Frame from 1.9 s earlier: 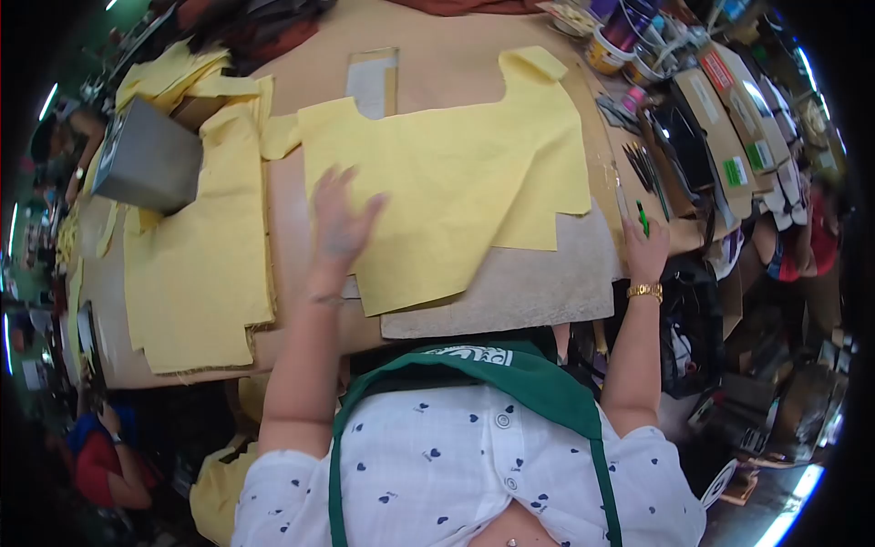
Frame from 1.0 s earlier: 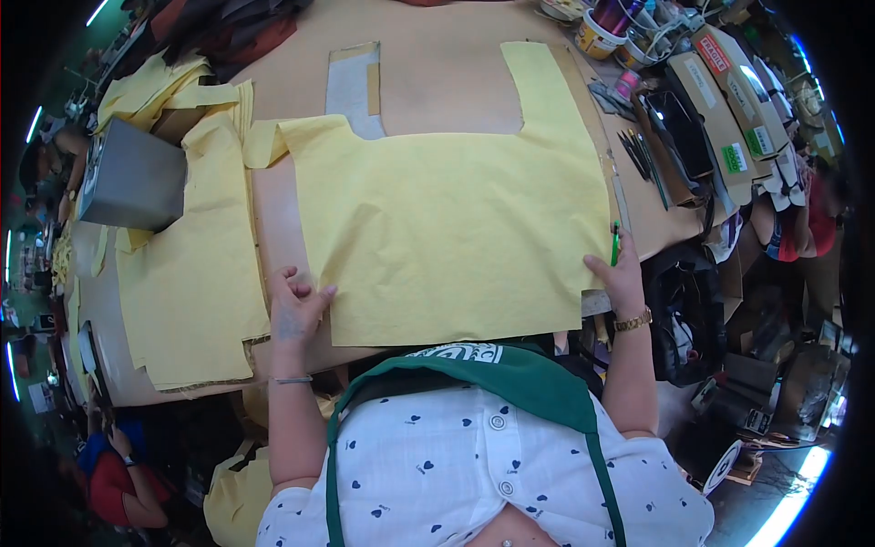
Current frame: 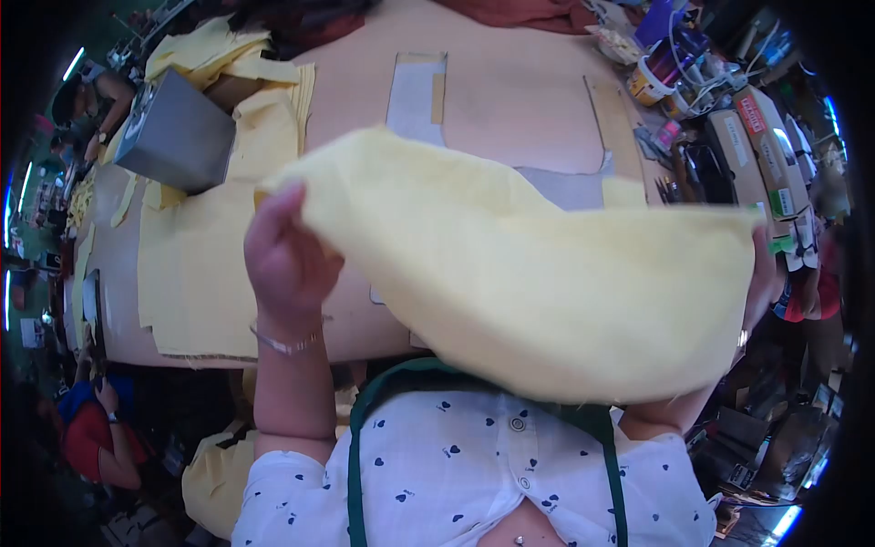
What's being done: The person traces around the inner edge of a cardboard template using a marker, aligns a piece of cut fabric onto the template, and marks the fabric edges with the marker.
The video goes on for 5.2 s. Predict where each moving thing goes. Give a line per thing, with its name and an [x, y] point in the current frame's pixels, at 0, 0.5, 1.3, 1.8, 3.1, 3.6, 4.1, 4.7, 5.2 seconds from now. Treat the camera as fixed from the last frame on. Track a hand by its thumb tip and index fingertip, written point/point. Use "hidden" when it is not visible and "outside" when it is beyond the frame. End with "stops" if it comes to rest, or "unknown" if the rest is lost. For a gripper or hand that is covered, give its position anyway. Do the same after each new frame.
yellow cut fabric piece: [513, 280] [471, 16] [487, 239] [480, 223] [490, 219] [500, 224] [494, 223] [488, 235] [496, 219]
gray cardboard template: [554, 189] [554, 189] [554, 189] [639, 301] [769, 218] [769, 201] [746, 186] [745, 197] [773, 237]
green marker: [779, 245] [753, 70] [630, 250] [652, 243] [804, 306] [773, 323] [768, 330] [762, 333] [759, 338]
left hand: [295, 173]/[338, 147] [222, 9]/outside [357, 213]/[334, 194] [403, 235]/[381, 198] [419, 250]/[383, 202] [526, 318]/[522, 260] [514, 348]/[538, 292] [463, 355]/[481, 319] [503, 312]/[530, 279]
right hand: [746, 220]/[727, 208] [713, 57]/[701, 50] [621, 257]/[636, 247] [637, 245]/[657, 243] [798, 270]/[802, 268] [767, 286]/[772, 283] [761, 293]/[768, 289] [756, 296]/[759, 294] [758, 296]/[768, 291]

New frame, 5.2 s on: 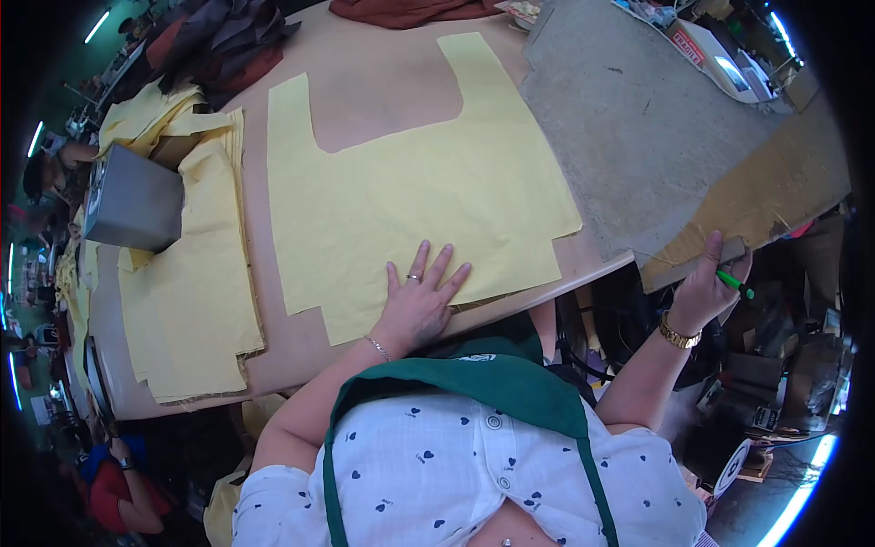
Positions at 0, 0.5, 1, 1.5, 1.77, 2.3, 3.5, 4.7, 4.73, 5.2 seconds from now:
yellow cut fabric piece: [414, 219] [411, 223] [398, 132] stops
gray cardboard template: [649, 144] [622, 186] [438, 238] [416, 231] [415, 233] [427, 212] [418, 214] [428, 217] stops
green marker: [733, 283] [799, 369] [646, 192] [553, 163] [553, 169] [563, 144] [567, 148] [576, 152] stops
left hand: [443, 309]/[463, 270] [402, 279]/[390, 232] [269, 230]/[260, 205] [285, 223]/[273, 209] [283, 230]/[260, 222] [294, 204]/[278, 205] [301, 220]/[286, 202] [301, 221]/[283, 207] stops
right hand: [720, 236]/[733, 227] [792, 328]/[805, 313] [616, 184]/[624, 160] [539, 171]/[555, 162] [537, 178]/[562, 174] [546, 158]/[569, 153] [553, 167]/[563, 154] stops

